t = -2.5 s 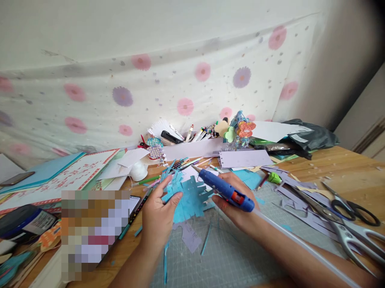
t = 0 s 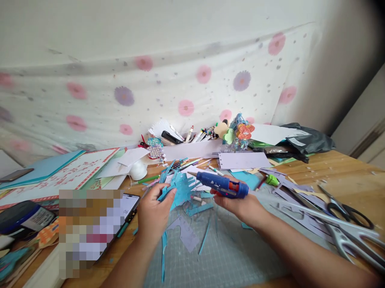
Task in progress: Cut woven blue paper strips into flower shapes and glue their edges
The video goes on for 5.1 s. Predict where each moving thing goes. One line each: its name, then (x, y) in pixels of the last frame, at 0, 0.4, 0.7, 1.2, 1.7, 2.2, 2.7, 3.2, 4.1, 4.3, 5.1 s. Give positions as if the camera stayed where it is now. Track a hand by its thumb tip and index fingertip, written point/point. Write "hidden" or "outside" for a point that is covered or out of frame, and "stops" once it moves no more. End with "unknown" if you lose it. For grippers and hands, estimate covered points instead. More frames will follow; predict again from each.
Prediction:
blue hot glue gun: (221, 185) (214, 192) (214, 193) (212, 194) (225, 187) (221, 180) (217, 182) (230, 175) (221, 188) (230, 179) (223, 177)
woven blue paper piece: (179, 189) (177, 189) (175, 187) (174, 188) (182, 194) (201, 210) (201, 212) (186, 195) (176, 183) (188, 199) (204, 221)
left hand: (176, 189)/(172, 188) (173, 188)/(172, 188) (170, 196)/(177, 190) (171, 197)/(179, 190) (177, 190)/(171, 193) (198, 200)/(189, 203) (199, 200)/(190, 190) (182, 191)/(179, 186) (172, 190)/(172, 183) (184, 191)/(181, 183) (201, 204)/(201, 195)
right hand: (216, 200)/(214, 192) (215, 204)/(217, 203) (216, 205)/(219, 203) (218, 205)/(222, 204) (215, 196)/(215, 190) (212, 188)/(218, 186) (206, 191)/(216, 187) (218, 185)/(221, 184) (215, 197)/(223, 199) (216, 188)/(218, 184) (215, 196)/(214, 185)

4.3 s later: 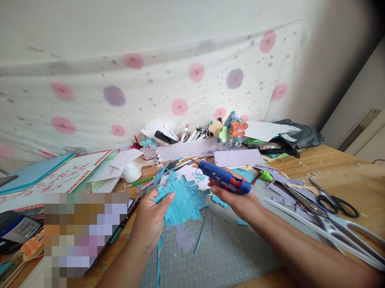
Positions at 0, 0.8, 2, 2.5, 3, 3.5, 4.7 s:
blue hot glue gun: (224, 178) (217, 176) (214, 179) (211, 183) (206, 188) (207, 185) (204, 198)
woven blue paper piece: (182, 200) (199, 221) (197, 210) (197, 209) (196, 210) (200, 215) (194, 215)
left hand: (178, 192)/(176, 184) (196, 205)/(196, 196) (188, 200)/(191, 192) (192, 200)/(192, 201) (190, 201)/(191, 207) (192, 204)/(192, 208) (192, 197)/(189, 200)
right hand: (211, 188)/(213, 183) (210, 196)/(208, 185) (207, 195)/(208, 186) (203, 201)/(206, 194) (201, 207)/(203, 197) (203, 204)/(205, 197) (204, 209)/(201, 204)

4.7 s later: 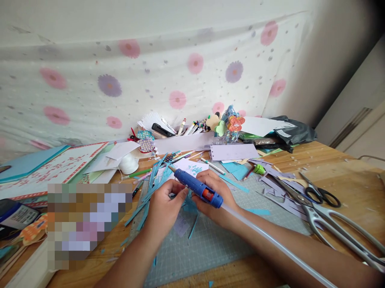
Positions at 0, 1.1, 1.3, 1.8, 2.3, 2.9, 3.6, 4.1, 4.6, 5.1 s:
blue hot glue gun: (198, 188) (206, 176) (212, 168) (210, 167) (208, 169) (208, 170) (209, 170) (211, 175) (203, 186) (203, 188)
woven blue paper piece: (189, 203) (194, 207) (196, 207) (199, 213) (195, 217) (193, 214) (196, 217) (175, 189) (174, 189) (169, 187)
left hand: (187, 187)/(184, 190) (185, 194)/(186, 185) (186, 194)/(186, 187) (190, 198)/(190, 189) (189, 193)/(188, 197) (187, 193)/(187, 196) (191, 198)/(188, 191) (167, 182)/(165, 181) (164, 181)/(162, 182) (163, 181)/(162, 179)
right hand: (198, 198)/(195, 193) (198, 188)/(201, 185) (200, 180)/(205, 172) (198, 185)/(201, 177) (198, 187)/(201, 179) (199, 187)/(200, 179) (199, 190)/(200, 182) (203, 190)/(204, 184) (207, 199)/(204, 196) (209, 200)/(208, 197)

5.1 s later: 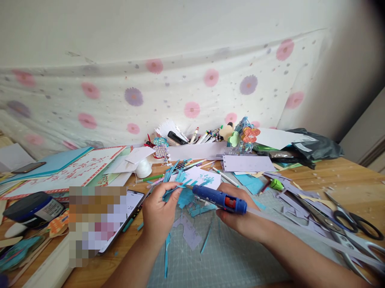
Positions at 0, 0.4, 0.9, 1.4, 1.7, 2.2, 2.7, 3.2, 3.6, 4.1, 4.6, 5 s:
blue hot glue gun: (218, 198) (218, 199) (237, 182) (226, 181) (224, 182) (224, 182) (221, 182) (224, 177) (225, 178) (230, 182) (228, 179) (231, 174)
woven blue paper piece: (184, 194) (184, 192) (199, 201) (204, 210) (203, 212) (205, 213) (203, 216) (205, 211) (205, 215) (204, 209) (204, 209) (207, 205)
left hand: (179, 188)/(178, 185) (179, 188)/(180, 187) (188, 190)/(185, 194) (194, 195)/(191, 193) (195, 194)/(191, 194) (196, 195)/(193, 196) (200, 198)/(192, 198) (200, 198)/(201, 189) (201, 199)/(201, 197) (197, 199)/(198, 193) (193, 190)/(197, 186) (195, 192)/(198, 192)
right hand: (225, 212)/(224, 208) (225, 212)/(225, 208) (220, 191)/(223, 184) (219, 194)/(224, 189) (218, 196)/(221, 190) (217, 196)/(222, 190) (216, 199)/(215, 185) (214, 194)/(217, 184) (215, 188)/(218, 185) (218, 196)/(215, 186) (218, 192)/(215, 182) (221, 186)/(219, 182)

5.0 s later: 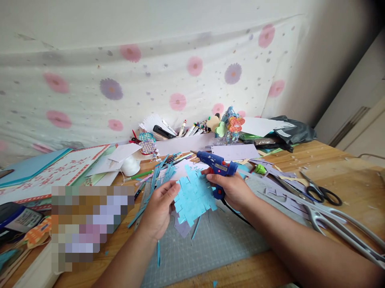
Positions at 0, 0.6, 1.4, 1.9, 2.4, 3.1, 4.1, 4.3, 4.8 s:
blue hot glue gun: (217, 164) (216, 165) (210, 187) (215, 179) (222, 177) (221, 180) (223, 180) (226, 169) (208, 186)
woven blue paper piece: (194, 195) (191, 189) (189, 202) (190, 198) (189, 195) (190, 194) (189, 192) (185, 188) (173, 185)
left hand: (181, 184)/(186, 184) (184, 187)/(184, 180) (186, 191)/(191, 187) (187, 194)/(191, 190) (179, 194)/(187, 187) (181, 194)/(187, 188) (178, 191)/(182, 189) (174, 186)/(173, 187) (166, 183)/(166, 181)
right hand: (206, 176)/(205, 173) (206, 178)/(206, 174) (200, 207)/(194, 195) (206, 198)/(202, 191) (211, 198)/(208, 189) (210, 201)/(206, 191) (211, 198)/(208, 189) (213, 186)/(212, 179) (204, 200)/(205, 197)

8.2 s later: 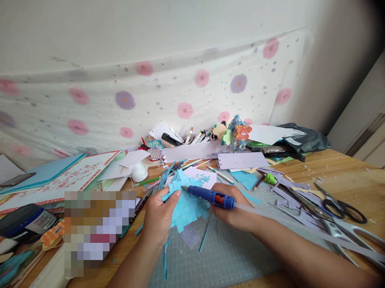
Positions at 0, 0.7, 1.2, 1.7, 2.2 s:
blue hot glue gun: (211, 197) (229, 175) (220, 180) (217, 184) (227, 169)
woven blue paper piece: (187, 202) (190, 201) (185, 196) (182, 189) (185, 195)
left hand: (183, 190)/(180, 185) (185, 189)/(182, 191) (178, 188)/(175, 199) (176, 190)/(179, 185) (178, 187)/(175, 183)
right hand: (217, 208)/(218, 207) (218, 188)/(217, 183) (214, 192)/(216, 193) (213, 197)/(217, 194) (219, 173)/(219, 179)

